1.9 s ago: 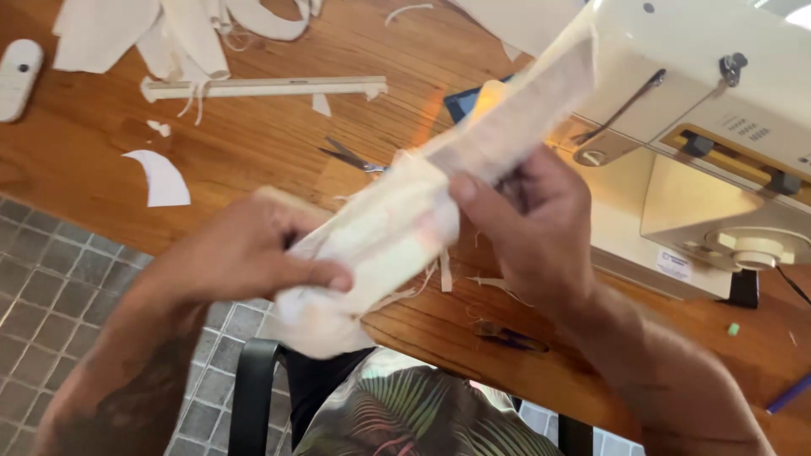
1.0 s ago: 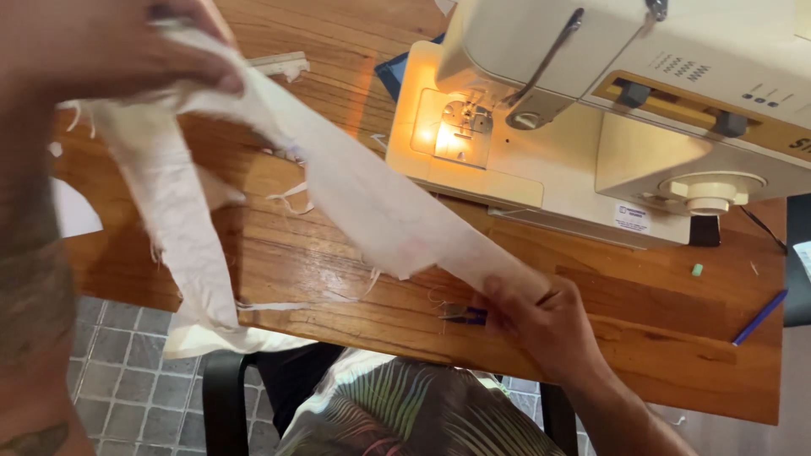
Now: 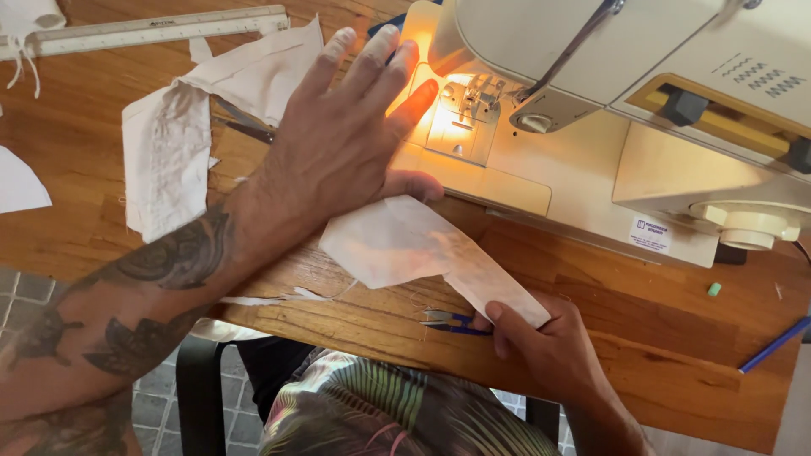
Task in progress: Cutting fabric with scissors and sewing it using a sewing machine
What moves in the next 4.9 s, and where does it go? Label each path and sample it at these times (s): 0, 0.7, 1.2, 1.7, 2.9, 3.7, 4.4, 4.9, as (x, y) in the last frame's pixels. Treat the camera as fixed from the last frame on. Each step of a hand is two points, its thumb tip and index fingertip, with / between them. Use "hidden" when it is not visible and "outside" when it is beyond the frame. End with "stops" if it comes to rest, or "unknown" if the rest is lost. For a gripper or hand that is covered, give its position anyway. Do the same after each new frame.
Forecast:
long white fabric piece: (380, 238) (387, 248) (385, 238) (376, 286) (417, 285) (411, 257) (414, 242) (418, 240)
left hand: (450, 201)/(425, 88) (487, 211)/(465, 79) (432, 139)/(383, 61) (394, 343)/(446, 230) (399, 371)/(376, 366) (449, 141)/(457, 101) (449, 139)/(458, 84) (452, 139)/(451, 98)
right hand: (491, 305)/(483, 331) (492, 305)/(479, 329) (501, 297)/(481, 327) (458, 358)/(444, 320) (459, 162)/(481, 130) (452, 185)/(468, 168) (469, 165)/(472, 171) (490, 153)/(487, 133)

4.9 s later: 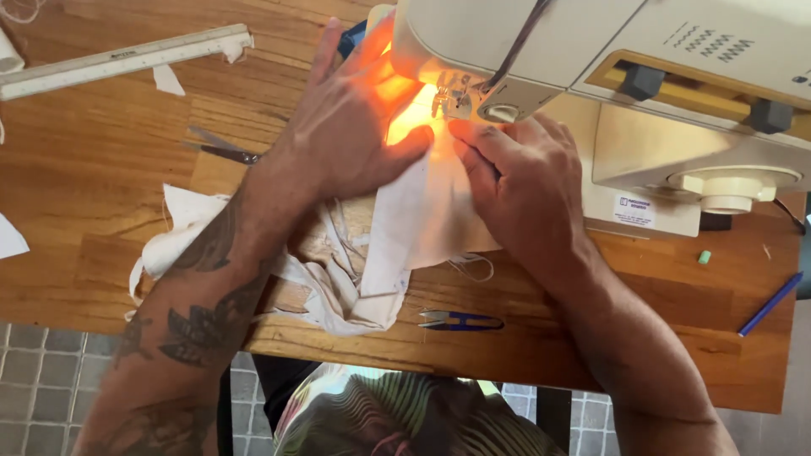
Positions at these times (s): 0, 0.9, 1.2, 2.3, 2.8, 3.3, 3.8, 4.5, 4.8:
long white fabric piece: (403, 241) (399, 236) (402, 235) (402, 234) (395, 232) (400, 232) (385, 254) (383, 291) (375, 291)
left hand: (425, 137)/(420, 97) (424, 140)/(430, 81) (426, 140)/(429, 83) (428, 146)/(433, 73) (424, 146)/(424, 87) (430, 148)/(436, 71) (393, 183)/(358, 96) outside (337, 404)/(354, 395)
right hand: (464, 146)/(459, 128) (465, 138)/(454, 124) (471, 141)/(454, 124) (536, 87)/(582, 119) (518, 110)/(547, 139) (492, 79)/(530, 129) (486, 186)/(478, 166) (366, 360)/(343, 337) (361, 397)/(385, 399)

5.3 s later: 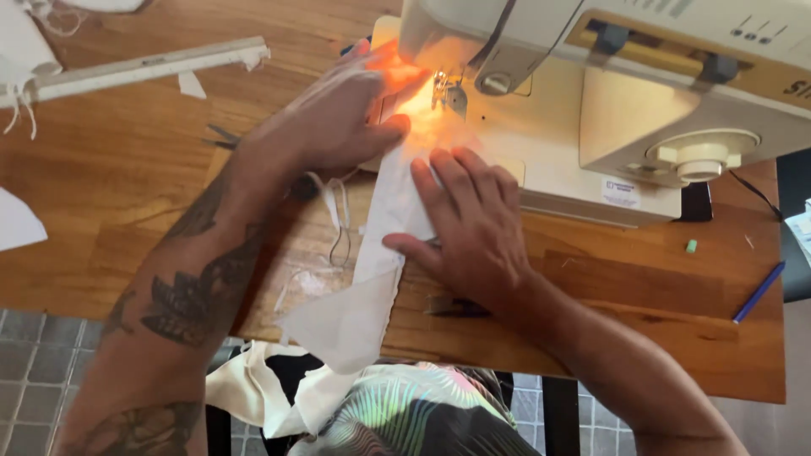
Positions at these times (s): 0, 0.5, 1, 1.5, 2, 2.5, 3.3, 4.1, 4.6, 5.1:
long white fabric piece: (378, 260) (380, 244) (379, 236) (380, 229) (384, 223) (387, 209) (389, 231) (393, 192) (395, 180) (394, 216)
left hand: (398, 125)/(424, 87) (396, 123)/(425, 82) (403, 125)/(364, 114) (407, 118)/(366, 111) (407, 97)/(393, 95) (411, 113)/(398, 94) (393, 204)/(379, 224) (411, 205)/(395, 207) (414, 192)/(402, 197) (412, 174)/(402, 187)
right hand: (384, 241)/(420, 164) (393, 220)/(423, 160) (397, 214)/(424, 159) (399, 211)/(426, 155) (400, 210)/(427, 146) (409, 193)/(434, 137) (397, 204)/(435, 130) (413, 207)/(429, 141) (413, 198)/(432, 131) (417, 193)/(436, 133)

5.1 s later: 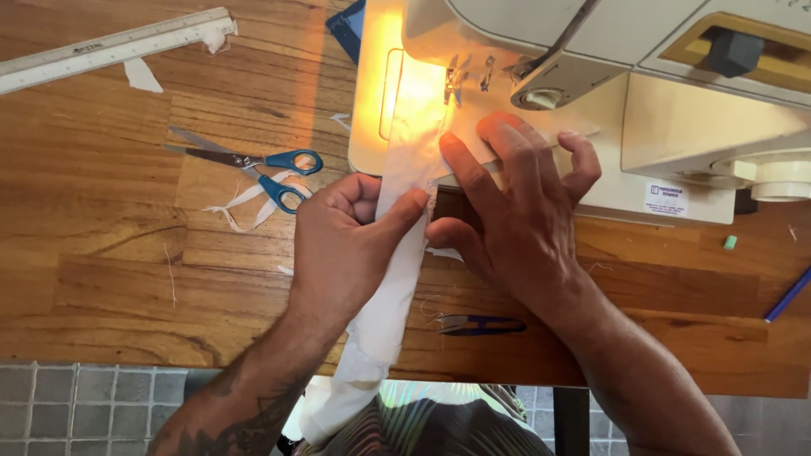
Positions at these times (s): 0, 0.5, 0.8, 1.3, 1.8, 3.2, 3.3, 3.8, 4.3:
long white fabric piece: (403, 247) (398, 238) (405, 252) (390, 274) (379, 259) (388, 261) (386, 260) (384, 253) (387, 245)
left hand: (422, 190)/(410, 203) (402, 373)/(417, 354) (402, 263)/(376, 225) (384, 114)/(399, 54) (413, 82)/(435, 74) (417, 140)/(417, 84) (422, 135)/(410, 80) (415, 116)/(403, 77) (426, 109)/(405, 46)
right hand: (433, 232)/(452, 143) (407, 334)/(378, 310) (489, 336)/(459, 342) (399, 278)/(440, 178) (388, 261)/(431, 167) (397, 228)/(434, 149) (406, 222)/(440, 150) (417, 203)/(447, 146) (458, 166)/(496, 147)

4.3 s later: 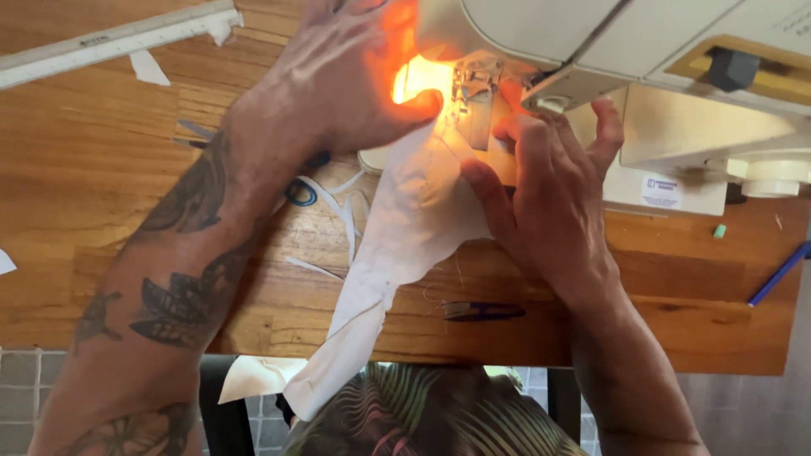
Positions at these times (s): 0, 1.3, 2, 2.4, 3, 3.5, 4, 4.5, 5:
long white fabric piece: (399, 234) (400, 230) (376, 298) (422, 290) (423, 294) (421, 223) (414, 221) (417, 215) (408, 224)
left hand: (438, 102)/(417, 39) (372, 320)/(358, 306) outside (428, 319)/(421, 318) (425, 97)/(414, 97) (429, 108)/(450, 59) (430, 112)/(400, 89) (424, 103)/(396, 63) (423, 135)/(413, 77)
right hand: (470, 160)/(506, 140) (394, 323)/(398, 308) (382, 382)/(357, 377) (485, 431)/(470, 410) (414, 260)/(446, 167) (390, 244)/(436, 165) (385, 239)/(436, 143) (391, 236)/(441, 139) (423, 223)/(456, 140)

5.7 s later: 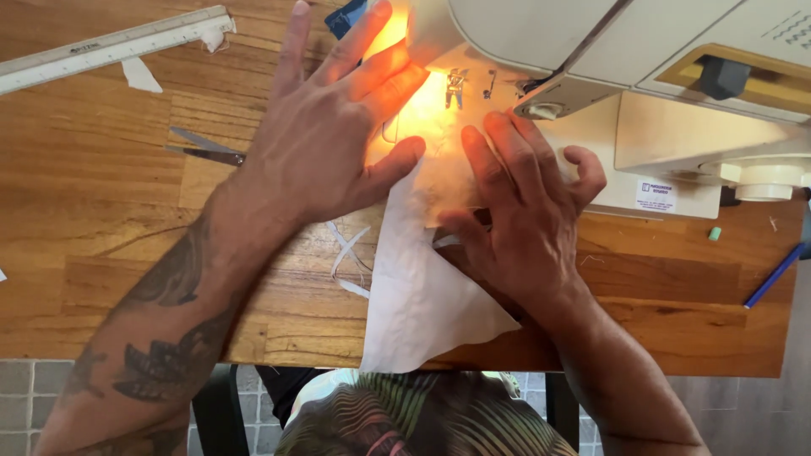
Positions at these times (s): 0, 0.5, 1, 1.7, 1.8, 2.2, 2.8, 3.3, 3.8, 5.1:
long white fabric piece: (408, 241) (418, 245) (413, 239) (413, 239) (416, 238) (418, 236) (415, 237) (415, 233) (415, 225) (420, 236)
left hand: (425, 148)/(432, 68) (432, 172)/(432, 98) (424, 152)/(432, 79) (415, 126)/(439, 86) (433, 165)/(438, 83) (427, 153)/(434, 73) (418, 150)/(435, 72) (417, 133)/(432, 64) (403, 115)/(440, 51) (447, 154)/(450, 97)
right hand: (444, 213)/(471, 135) (466, 178)/(483, 122) (456, 196)/(473, 143) (447, 214)/(462, 156) (447, 209)/(463, 151) (455, 197)/(475, 139) (447, 205)/(482, 121) (449, 197)/(489, 104) (456, 190)/(494, 98) (454, 216)/(477, 158)

